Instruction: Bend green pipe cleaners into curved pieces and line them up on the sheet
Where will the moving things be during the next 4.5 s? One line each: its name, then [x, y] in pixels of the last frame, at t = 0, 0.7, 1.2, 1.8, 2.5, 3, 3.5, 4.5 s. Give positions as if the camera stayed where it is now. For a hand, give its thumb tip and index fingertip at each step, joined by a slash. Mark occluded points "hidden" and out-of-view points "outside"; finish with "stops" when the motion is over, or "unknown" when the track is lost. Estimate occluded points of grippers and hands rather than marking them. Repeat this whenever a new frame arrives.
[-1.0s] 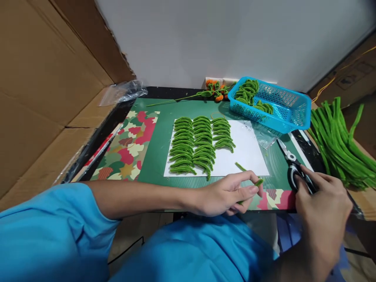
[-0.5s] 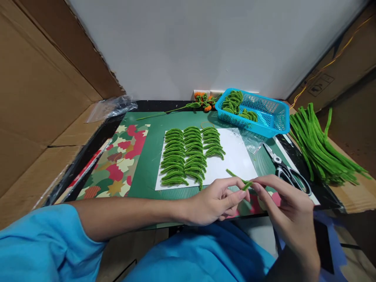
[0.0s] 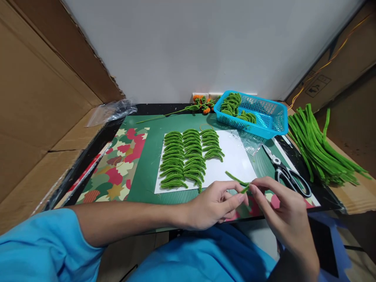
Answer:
short green pipe cleaner piece: [245, 190] [250, 195] [248, 196] [251, 197] [246, 193] [246, 195] stops
left hand: [254, 198]/[244, 205] [252, 195]/[249, 214] [251, 196]/[249, 216] [252, 197]/[251, 216] [247, 196]/[245, 211] [245, 192]/[237, 213] [248, 198]/[238, 221] [245, 194]/[230, 221]
right hand: [252, 188]/[250, 195] [257, 192]/[257, 205] [252, 193]/[254, 206] [254, 188]/[256, 202] [251, 191]/[251, 204] [249, 190]/[250, 206] [251, 185]/[251, 200] [250, 186]/[253, 205]

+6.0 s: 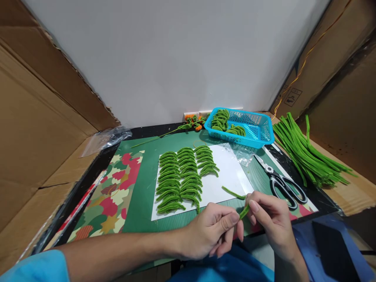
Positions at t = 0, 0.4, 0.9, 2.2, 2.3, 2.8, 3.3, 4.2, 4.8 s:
short green pipe cleaner piece: [244, 212] [245, 214] [242, 210] [236, 208] [236, 209] [241, 215] [237, 221] [235, 207] [232, 210]
left hand: [241, 210]/[237, 238] [243, 212]/[239, 242] [245, 214]/[232, 240] [240, 214]/[235, 240] [239, 214]/[234, 239] [236, 204]/[233, 229] [236, 203]/[233, 224] [236, 203]/[230, 216] [233, 198]/[227, 214]
right hand: [248, 200]/[255, 224] [251, 203]/[253, 222] [247, 201]/[251, 217] [246, 203]/[230, 199] [248, 203]/[230, 199] [246, 210]/[235, 206] [240, 224]/[241, 229] [240, 213]/[240, 220] [237, 212]/[236, 221]

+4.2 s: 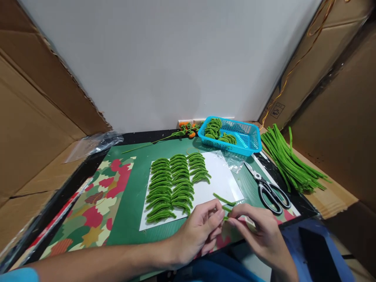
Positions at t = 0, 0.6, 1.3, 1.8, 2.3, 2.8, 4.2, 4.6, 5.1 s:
short green pipe cleaner piece: [226, 215] [223, 217] [225, 218] [225, 218] [225, 218] [225, 219] [227, 220] [225, 220] [222, 221]
left hand: [227, 210]/[221, 224] [224, 205]/[218, 222] [224, 208]/[216, 224] [224, 209]/[217, 223] [225, 209]/[216, 225] [224, 211]/[216, 226] [227, 214]/[219, 230] [225, 211]/[219, 232] [222, 207]/[220, 224]
right hand: [230, 220]/[231, 228] [228, 220]/[227, 229] [231, 220]/[228, 229] [231, 220]/[233, 228] [231, 220]/[234, 231] [231, 221]/[232, 232] [231, 221]/[233, 233] stops

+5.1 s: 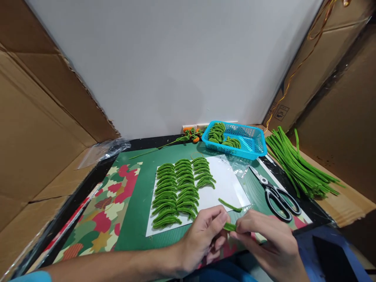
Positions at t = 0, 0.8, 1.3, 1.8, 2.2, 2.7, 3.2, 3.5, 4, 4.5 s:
short green pipe cleaner piece: [230, 227] [232, 212] [236, 216] [235, 217] [235, 218] [237, 218] [234, 217] [234, 217] [232, 213] [233, 213]
left hand: [228, 212]/[227, 230] [234, 213]/[228, 219] [238, 219]/[232, 221] [239, 219]/[229, 225] [239, 219]/[230, 224] [236, 217]/[232, 227] [232, 212]/[227, 223] [239, 222]/[228, 225] [236, 217]/[229, 221] [234, 212]/[230, 217]
right hand: [237, 229]/[243, 242] [241, 221]/[239, 228] [238, 219]/[238, 231] [238, 215]/[237, 229] [237, 216]/[237, 227] [239, 214]/[241, 228] [239, 219]/[234, 218] [238, 214]/[237, 217] [237, 212]/[237, 220] [239, 217]/[234, 221]

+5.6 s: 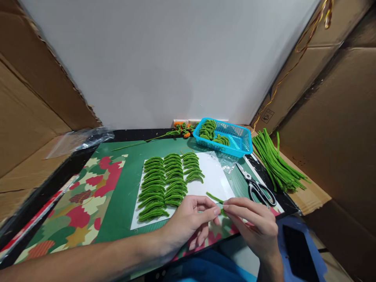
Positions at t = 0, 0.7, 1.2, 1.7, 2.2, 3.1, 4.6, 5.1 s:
short green pipe cleaner piece: [223, 211] [219, 202] [218, 201] [218, 198] [215, 211] [219, 199] [215, 195] [213, 194]
left hand: [227, 207]/[220, 221] [226, 208]/[217, 213] [211, 204]/[220, 208] [221, 199]/[212, 204] [208, 225]/[218, 226] [225, 206]/[217, 209] [216, 197]/[210, 201] [211, 199]/[210, 205]
right hand: [230, 210]/[223, 213] [224, 208]/[220, 214] [221, 200]/[218, 207] [222, 200]/[216, 203] [219, 203]/[218, 221] [223, 199]/[221, 214] [224, 195]/[218, 206] [222, 196]/[216, 202]

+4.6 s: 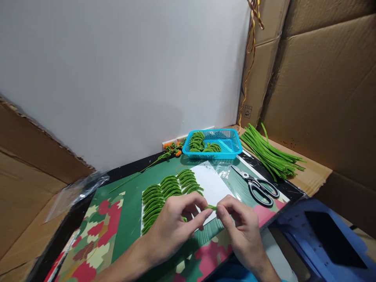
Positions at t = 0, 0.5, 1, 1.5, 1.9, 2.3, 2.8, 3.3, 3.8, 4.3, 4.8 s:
short green pipe cleaner piece: [213, 208] [212, 207] [211, 209] [210, 207] [201, 206] stops
long green pipe cleaner: hidden hidden hidden hidden hidden hidden [274, 152] [282, 145] [221, 211] [194, 197] [191, 211]
left hand: [212, 211]/[209, 217] [210, 214]/[210, 221] [205, 219]/[204, 234] [203, 211]/[202, 220] [199, 208]/[195, 218] [200, 205]/[198, 213] [217, 229]/[214, 245] [213, 220]/[210, 234] [193, 185]/[210, 178] [172, 171]/[179, 176] [177, 174]/[175, 194]
right hand: [219, 206]/[218, 220] [219, 208]/[214, 216] [217, 212]/[211, 217] [216, 209]/[216, 213] [267, 181]/[263, 179] [280, 177]/[278, 171] [290, 155]/[286, 156] [299, 147]/[295, 150] [300, 214]/[290, 220] [246, 227]/[238, 226] [239, 226]/[231, 236]

